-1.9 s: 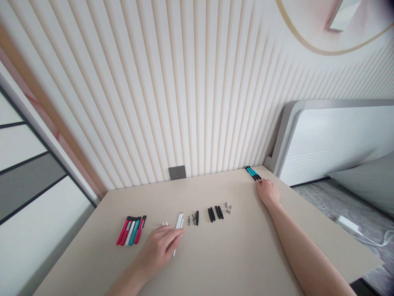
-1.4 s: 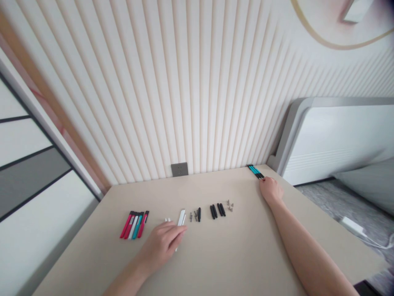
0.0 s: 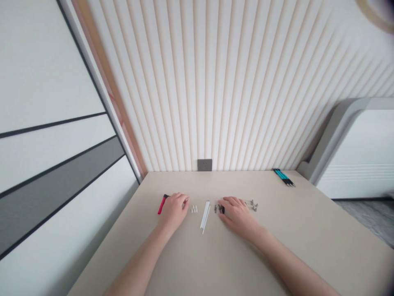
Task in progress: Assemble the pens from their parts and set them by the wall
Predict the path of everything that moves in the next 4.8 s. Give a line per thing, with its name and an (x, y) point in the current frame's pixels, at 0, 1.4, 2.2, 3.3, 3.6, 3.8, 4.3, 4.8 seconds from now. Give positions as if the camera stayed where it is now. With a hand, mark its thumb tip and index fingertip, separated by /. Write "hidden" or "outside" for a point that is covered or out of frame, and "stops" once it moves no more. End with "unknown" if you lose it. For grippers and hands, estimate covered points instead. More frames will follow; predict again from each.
red pen barrel with black clip: hidden hidden (183, 200) (192, 198) (201, 200) (204, 201) (208, 207) (199, 194)
small white plastic plunger: (196, 209) (196, 209) (196, 209) (211, 210) (212, 207) (214, 208) hidden hidden
left hand: (187, 200)/(189, 201) (175, 198)/(174, 204) (181, 204)/(183, 201) (192, 195)/(190, 186) (199, 200)/(193, 193) (201, 202)/(195, 196) (208, 210)/(204, 209) (200, 201)/(203, 204)
right hand: (223, 213)/(217, 202) (226, 211)/(222, 201) (212, 212)/(207, 209) (215, 212)/(211, 212) (215, 210)/(211, 205) (215, 211)/(211, 209) (222, 204)/(217, 206) (212, 217)/(207, 218)

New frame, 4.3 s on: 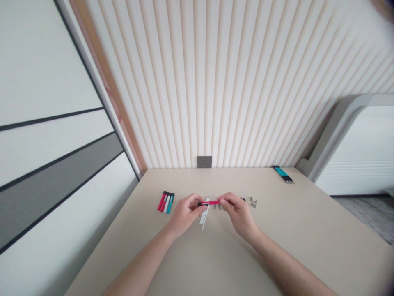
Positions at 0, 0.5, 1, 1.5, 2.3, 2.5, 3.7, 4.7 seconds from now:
red pen barrel with black clip: (208, 203) (199, 190) (205, 199) (207, 201) (208, 201) (210, 204) (209, 206) (200, 192)
white ink refill: (206, 216) (206, 216) (207, 220) (205, 227) (222, 201) (224, 204) (224, 206) (214, 189)
left hand: (208, 207)/(204, 206) (200, 197)/(202, 200) (200, 202)/(203, 201) (203, 204)/(204, 203) (203, 204)/(204, 204) (204, 207)/(206, 206) (206, 208)/(207, 208) (196, 196)/(197, 195)
right hand: (222, 200)/(217, 202) (212, 213)/(207, 214) (207, 225)/(204, 227) (205, 228)/(204, 231) (229, 205)/(223, 202) (228, 206)/(222, 203) (229, 207)/(225, 208) (232, 199)/(229, 194)

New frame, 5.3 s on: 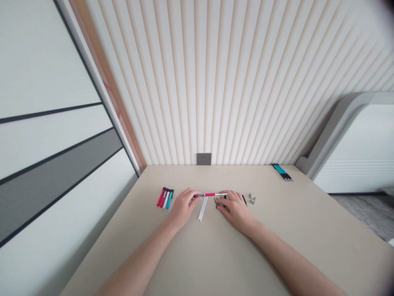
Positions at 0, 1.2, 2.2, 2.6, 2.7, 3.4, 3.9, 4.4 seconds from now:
black pen grip section: (225, 201) (225, 201) (225, 201) (225, 201) (225, 201) (227, 204) (234, 190) (229, 197)
small metal spring: (218, 203) (228, 192) (227, 194) (226, 198) (224, 192) (222, 189) (223, 191) hidden
right hand: (219, 207)/(216, 204) (230, 193)/(229, 191) (229, 195)/(228, 196) (231, 193)/(226, 195) (232, 193)/(225, 192) (229, 202)/(225, 205) (236, 192)/(234, 192) (230, 199)/(228, 199)

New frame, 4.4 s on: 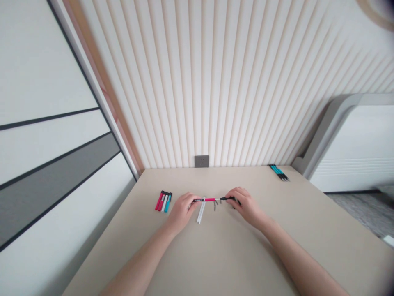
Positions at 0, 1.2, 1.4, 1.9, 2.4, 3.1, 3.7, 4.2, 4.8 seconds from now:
right hand: (229, 200)/(226, 200) (228, 199)/(229, 216) (226, 204)/(223, 196) (226, 204)/(223, 199) (225, 205)/(224, 201) (227, 203)/(229, 213) (227, 207)/(224, 207) (228, 203)/(229, 217) (248, 193)/(247, 194)

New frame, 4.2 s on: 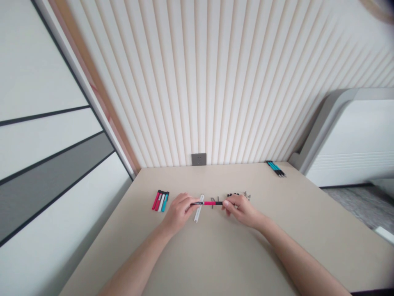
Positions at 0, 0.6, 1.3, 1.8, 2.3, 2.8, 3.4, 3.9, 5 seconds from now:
black pen grip section: (220, 203) (218, 198) (216, 193) (217, 194) (217, 194) (217, 195) (218, 196) (220, 199) (220, 200)
silver pen tip cone: hidden (244, 194) (228, 190) (226, 192) (224, 193) (228, 188) hidden hidden hidden
silver pen tip cone: hidden hidden hidden (208, 187) (208, 187) (208, 187) (210, 183) (251, 184) hidden
right hand: (225, 201)/(226, 214) (245, 190)/(244, 191) (229, 190)/(228, 190) (227, 192)/(226, 191) (226, 194)/(224, 192) (232, 186)/(226, 188) (213, 182)/(211, 186) (254, 180)/(250, 176) (242, 190)/(242, 193)

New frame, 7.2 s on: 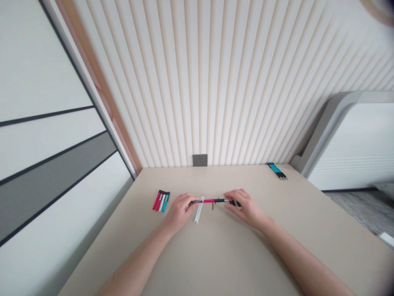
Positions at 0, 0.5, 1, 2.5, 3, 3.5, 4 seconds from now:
black pen grip section: (219, 201) (221, 204) (221, 205) (205, 220) (204, 231) (202, 229) (209, 221)
silver pen tip cone: (227, 200) (228, 204) (228, 205) hidden (204, 242) (202, 239) (213, 229)
left hand: (198, 205)/(200, 203) (199, 206)/(201, 204) (200, 207)/(201, 205) (203, 201)/(198, 186) (208, 210)/(205, 196) (207, 209)/(205, 194) (203, 204)/(196, 185)
right hand: (227, 206)/(224, 199) (229, 202)/(229, 209) (228, 206)/(230, 215) (207, 228)/(213, 233) (218, 215)/(224, 224) (217, 217)/(223, 226) (215, 221)/(214, 223)

